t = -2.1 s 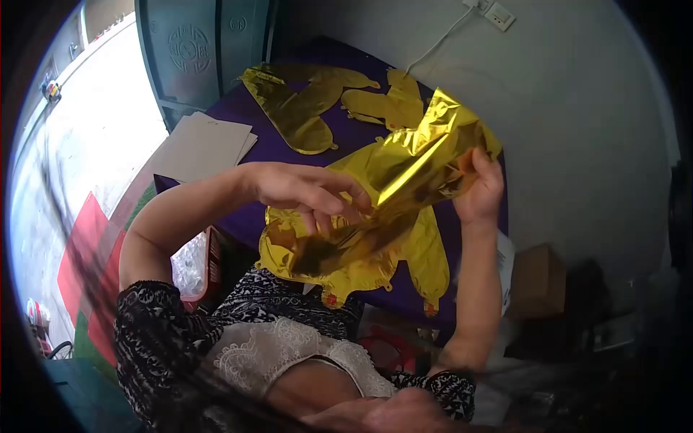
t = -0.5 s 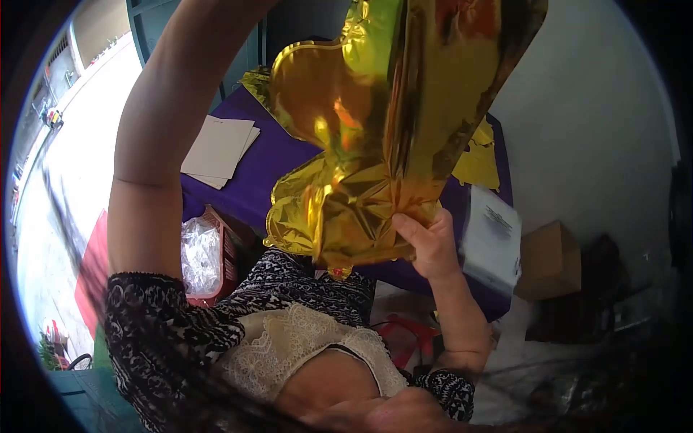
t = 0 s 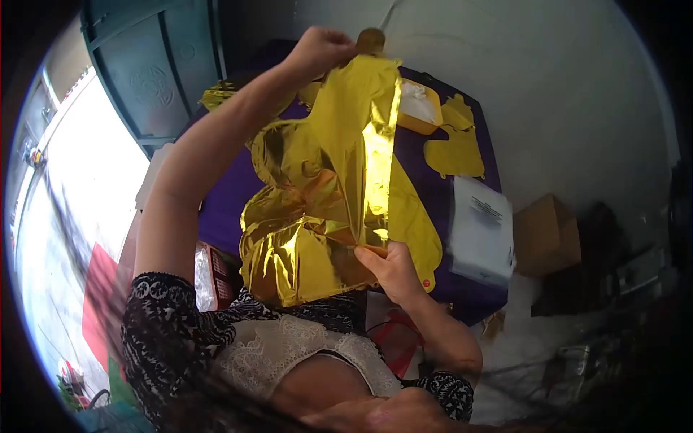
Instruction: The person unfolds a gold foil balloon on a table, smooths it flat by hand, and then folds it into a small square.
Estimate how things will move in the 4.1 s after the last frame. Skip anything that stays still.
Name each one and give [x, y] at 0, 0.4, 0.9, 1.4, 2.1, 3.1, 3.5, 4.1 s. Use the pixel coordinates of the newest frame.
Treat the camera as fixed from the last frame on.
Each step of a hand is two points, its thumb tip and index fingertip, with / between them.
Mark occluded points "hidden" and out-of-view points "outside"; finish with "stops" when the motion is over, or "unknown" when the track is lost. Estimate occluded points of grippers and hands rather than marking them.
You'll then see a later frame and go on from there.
large gold foil balloon: [330, 189] [312, 200] [312, 201] [299, 193] [308, 194] [320, 198] stops
left hand: [357, 55]/[355, 62] [339, 90]/[334, 90] [327, 102]/[322, 102] [292, 145]/[291, 128] [240, 282]/[256, 226] [246, 291]/[265, 239] [249, 290]/[267, 239] [255, 290]/[270, 239]
right hand: [358, 250]/[353, 255] [364, 269]/[375, 241] [381, 266]/[371, 255] [357, 266]/[357, 255] [349, 271]/[352, 253] [350, 288]/[351, 270] [356, 283]/[358, 263] [315, 253]/[314, 221]

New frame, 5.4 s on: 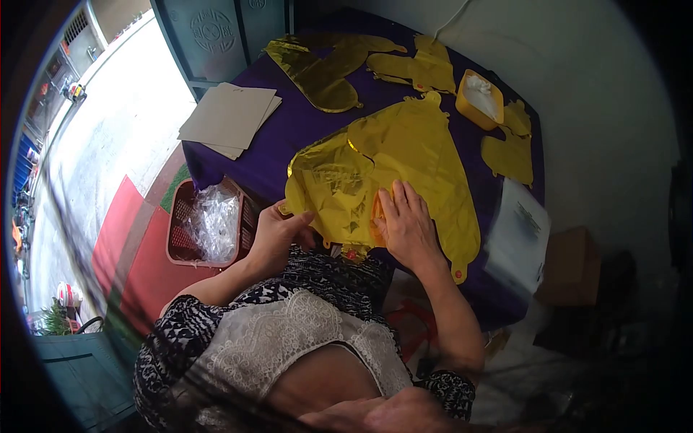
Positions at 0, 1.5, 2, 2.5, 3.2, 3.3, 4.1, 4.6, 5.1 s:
large gold foil balloon: [388, 173] [387, 179] [397, 176] [390, 167] [391, 164] [394, 160] [389, 167] stops
left hand: [311, 212]/[312, 212] [341, 277]/[334, 236] [351, 242]/[349, 224] [339, 220]/[344, 206] [354, 227]/[361, 212] [359, 235]/[371, 209] [333, 220]/[341, 205] [353, 244]/[365, 209] [360, 248]/[369, 190]
right hand: [377, 223]/[386, 191] [376, 227]/[385, 196] [375, 226]/[384, 194] [366, 216]/[376, 186] [360, 216]/[373, 184] [363, 214]/[375, 182] [358, 222]/[373, 190] stops

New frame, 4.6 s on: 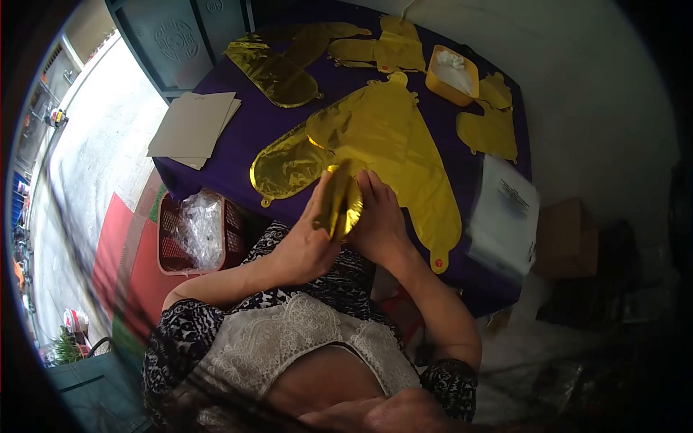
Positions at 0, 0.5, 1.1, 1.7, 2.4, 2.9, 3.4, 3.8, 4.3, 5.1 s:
left hand: [334, 243]/[342, 207] [341, 247]/[344, 188] [274, 204]/[277, 191] [260, 203]/[266, 197] [263, 207]/[267, 202] stops

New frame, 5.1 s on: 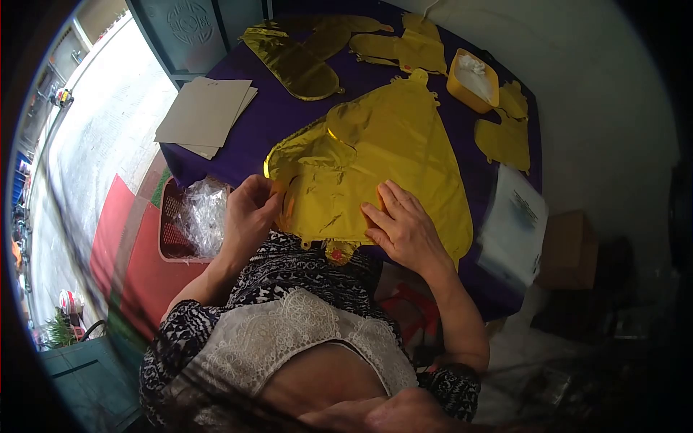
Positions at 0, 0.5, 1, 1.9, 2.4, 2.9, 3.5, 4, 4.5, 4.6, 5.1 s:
left hand: [278, 194]/[279, 192] [360, 214]/[351, 210] [327, 182]/[324, 180] [259, 197]/[296, 213] [302, 221]/[320, 225] [333, 222]/[323, 189] [351, 232]/[363, 185] [357, 248]/[372, 199] [362, 266]/[374, 201] [364, 268]/[375, 204] [374, 274]/[376, 208]
right hand: [369, 233]/[368, 205] [371, 232]/[371, 212] [369, 233]/[367, 208] [368, 236]/[368, 208] [371, 234]/[369, 207] [370, 235]/[369, 209] [373, 233]/[371, 210] [376, 236]/[376, 212] [397, 216]/[391, 192] [413, 204]/[410, 180] [365, 244]/[383, 195]

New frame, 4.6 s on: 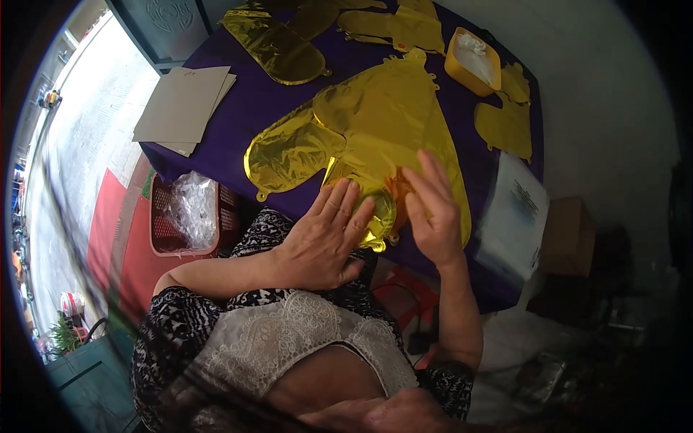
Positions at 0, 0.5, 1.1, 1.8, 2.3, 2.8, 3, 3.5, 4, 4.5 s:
large gold foil balloon: [375, 143] [374, 143] [378, 144] [380, 142] [385, 142] [394, 147] stops
left hand: [356, 265]/[368, 198] [368, 271]/[368, 201] [272, 148]/[266, 130] [282, 118]/[282, 116] [309, 111]/[301, 108] [356, 129]/[346, 126] [401, 149]/[386, 147] [356, 131]/[363, 88] [370, 154]/[377, 103] [365, 180]/[379, 106]
right hand: [409, 198]/[406, 171] [357, 239]/[377, 185] [356, 237]/[373, 191] [353, 243]/[372, 193] [349, 244]/[367, 196] [348, 244]/[368, 197] [349, 243]/[368, 198] [350, 244]/[368, 207] stops

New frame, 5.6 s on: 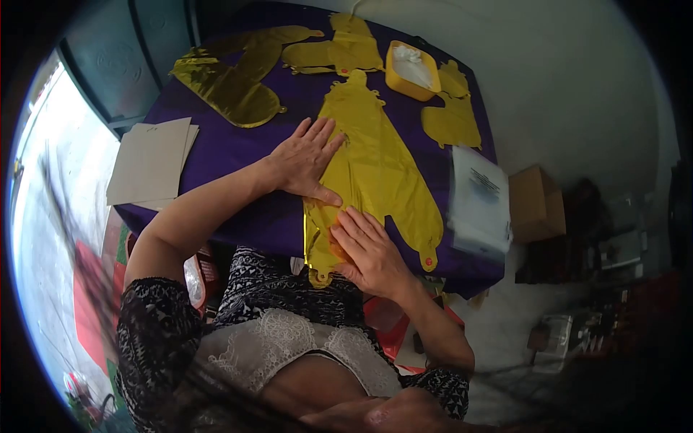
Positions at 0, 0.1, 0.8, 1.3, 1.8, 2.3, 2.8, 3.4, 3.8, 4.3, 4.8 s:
large gold foil balloon: [360, 175] [359, 176] [356, 177] [352, 176] [349, 173] [348, 173] [347, 173] stops
left hand: [336, 206]/[337, 132] [336, 207]/[337, 132] [336, 207]/[335, 132] [337, 204]/[335, 132] [317, 194]/[337, 130] [319, 187]/[337, 131] unknown
right hand: [337, 263]/[339, 230] [372, 243]/[379, 230] [433, 219]/[439, 221] [426, 184]/[426, 163] [407, 176]/[402, 165] [378, 204]/[382, 174] [357, 195]/[363, 161] [344, 214]/[345, 168] [341, 220]/[343, 167] stops

